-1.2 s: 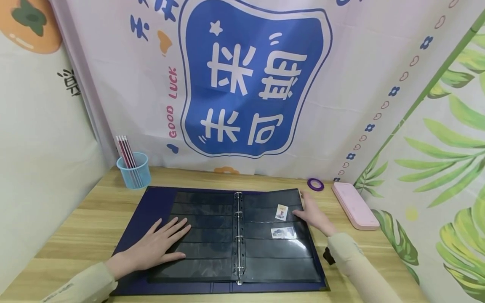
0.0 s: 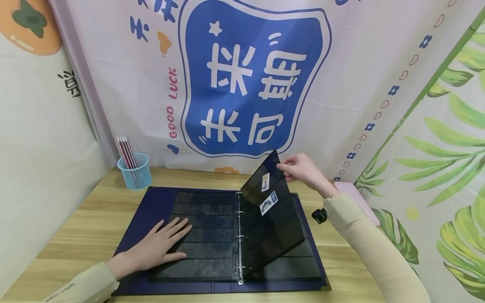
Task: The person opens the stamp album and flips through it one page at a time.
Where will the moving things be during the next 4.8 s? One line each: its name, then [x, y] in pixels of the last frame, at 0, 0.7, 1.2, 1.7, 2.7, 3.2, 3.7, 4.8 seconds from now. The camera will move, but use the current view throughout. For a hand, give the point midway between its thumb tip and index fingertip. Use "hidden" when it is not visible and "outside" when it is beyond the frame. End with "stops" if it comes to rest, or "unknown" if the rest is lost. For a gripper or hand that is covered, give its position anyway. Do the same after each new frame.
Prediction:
black album page with white and blue stamps: [270, 217] [259, 213] [259, 217] [249, 217] [207, 220] [197, 230] [197, 235] [198, 235]
right hand: [271, 168] [254, 158] [247, 157] [242, 158] [276, 201] [277, 205] [277, 209] [279, 209]

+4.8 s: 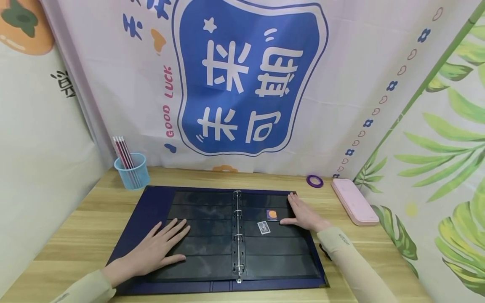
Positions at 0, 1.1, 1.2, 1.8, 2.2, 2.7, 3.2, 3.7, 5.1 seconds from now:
black album page with orange and grey stamps: [276, 235] [276, 234] [276, 234] [278, 231] [275, 224] [264, 215] [254, 212] [249, 213] [214, 217]
right hand: [278, 208] [276, 207] [277, 205] [291, 198] [284, 180] [266, 162] [249, 156] [240, 155] [255, 218]

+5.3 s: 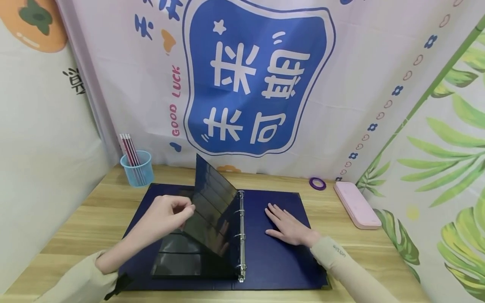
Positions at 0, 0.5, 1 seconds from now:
black album page with orange and grey stamps: [213, 215] [200, 226] [199, 231]
left hand: [183, 215] [156, 234] [149, 253]

